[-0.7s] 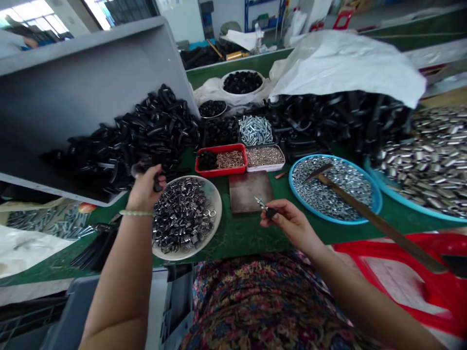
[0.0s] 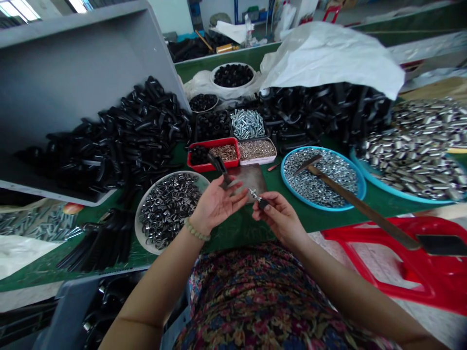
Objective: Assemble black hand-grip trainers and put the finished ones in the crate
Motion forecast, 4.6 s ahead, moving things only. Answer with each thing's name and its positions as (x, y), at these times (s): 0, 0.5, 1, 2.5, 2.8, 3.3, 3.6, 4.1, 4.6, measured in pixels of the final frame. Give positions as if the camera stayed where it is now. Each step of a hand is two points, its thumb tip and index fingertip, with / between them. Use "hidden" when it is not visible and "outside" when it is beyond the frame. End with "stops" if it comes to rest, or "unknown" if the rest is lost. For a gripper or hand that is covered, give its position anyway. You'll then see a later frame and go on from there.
black knob with metal screw: (260, 201) (268, 198) (274, 193) (258, 223) (264, 227) (265, 225) (262, 223) (263, 223) (257, 216)
black plastic grip handle: (220, 168) (217, 167) hidden (245, 210) (245, 213) (246, 217) (244, 215) (245, 214) (239, 210)
left hand: (227, 180)/(235, 182) (211, 174)/(220, 167) unknown
right hand: (264, 206)/(262, 199) (273, 203)/(270, 196) (281, 198)/(277, 192) (266, 236)/(252, 232) (268, 230)/(261, 225) (268, 226)/(254, 215) (266, 226)/(251, 211) (266, 223)/(258, 206) (261, 219)/(250, 197)

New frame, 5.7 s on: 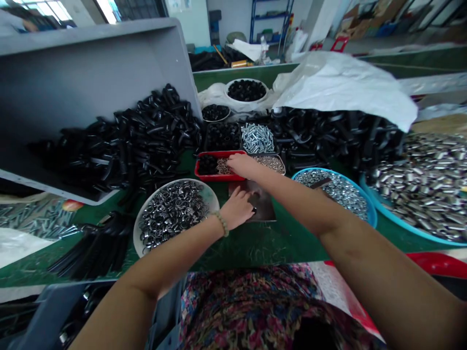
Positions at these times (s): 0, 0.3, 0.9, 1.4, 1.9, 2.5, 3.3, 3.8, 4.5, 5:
wooden-handled hammer: (323, 185) (323, 185) (323, 185) (354, 224) (294, 206) (370, 225) stops
black knob with metal screw: hidden hidden hidden hidden hidden (261, 184) (268, 200) (258, 202) (260, 204) hidden
black plastic grip handle: (252, 199) (250, 202) (252, 203) (252, 203) (252, 204) (249, 193) (252, 204) (246, 209) (247, 215) (247, 204)
shiny metal spring: hidden hidden hidden hidden hidden hidden (306, 195) (270, 200) (269, 201) (257, 203)
left hand: (252, 212)/(256, 195) (249, 212)/(254, 198) (252, 212)/(251, 201) (252, 212)/(250, 198) (251, 211)/(248, 193) (246, 181)/(260, 185) (269, 204)/(257, 190) (257, 205)/(244, 191) (254, 197)/(248, 191) (262, 209)/(255, 188)
right hand: (233, 167)/(231, 168) (232, 162)/(231, 162) (256, 192)/(257, 195) (305, 194)/(308, 184) (274, 199)/(267, 188) (364, 195)/(359, 192) (312, 193)/(307, 184) (275, 202)/(273, 196) (275, 202)/(271, 196) (267, 204)/(262, 199)

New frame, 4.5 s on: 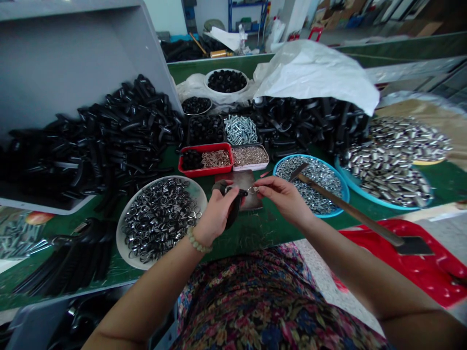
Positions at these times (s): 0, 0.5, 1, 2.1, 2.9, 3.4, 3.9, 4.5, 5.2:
black plastic grip handle: (234, 205) (233, 195) (248, 200) (234, 213) (239, 238) (237, 199) (229, 202) (229, 202) (238, 201)
shiny metal spring: (253, 190) (243, 192) (245, 181) (231, 183) (247, 201) (247, 198) (247, 196) stops
black plastic grip handle with curved head: hidden hidden hidden (268, 179) (274, 242) (210, 187) (229, 188) (229, 188) (242, 186)
left hand: (238, 186)/(232, 182) (247, 197)/(239, 178) (252, 186)/(250, 185) (233, 186)/(232, 194) (251, 210)/(244, 213) (236, 204)/(236, 204) (212, 156)/(211, 157) (220, 169)/(221, 167) (236, 190)/(236, 187)
right hand: (258, 189)/(254, 184) (251, 192)/(245, 188) (283, 158)/(273, 153) (267, 144)/(263, 158) (252, 194)/(258, 212) (222, 158)/(224, 159) (223, 156)/(223, 157) (223, 153)/(217, 152) (265, 207)/(258, 204)

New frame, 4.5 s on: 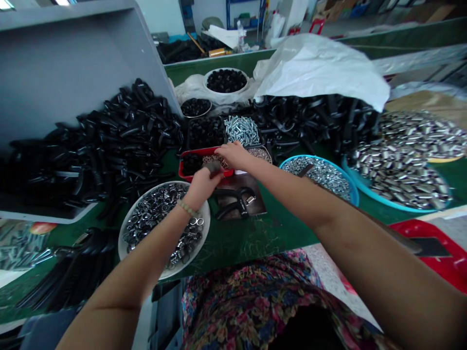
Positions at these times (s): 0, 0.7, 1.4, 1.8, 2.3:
wooden-handled hammer: (306, 171) (306, 171) (306, 171) (353, 204) (287, 205)
black plastic grip handle: (231, 208) (241, 207) stops
black plastic grip handle with curved head: (231, 193) (245, 191) (244, 190) stops
left hand: (222, 174)/(223, 171) (238, 195)/(239, 192) (237, 208)/(239, 196) stops
right hand: (224, 157)/(219, 156) (270, 213)/(262, 210) (257, 198)/(254, 196) (310, 185)/(311, 178) (264, 199)/(258, 191)

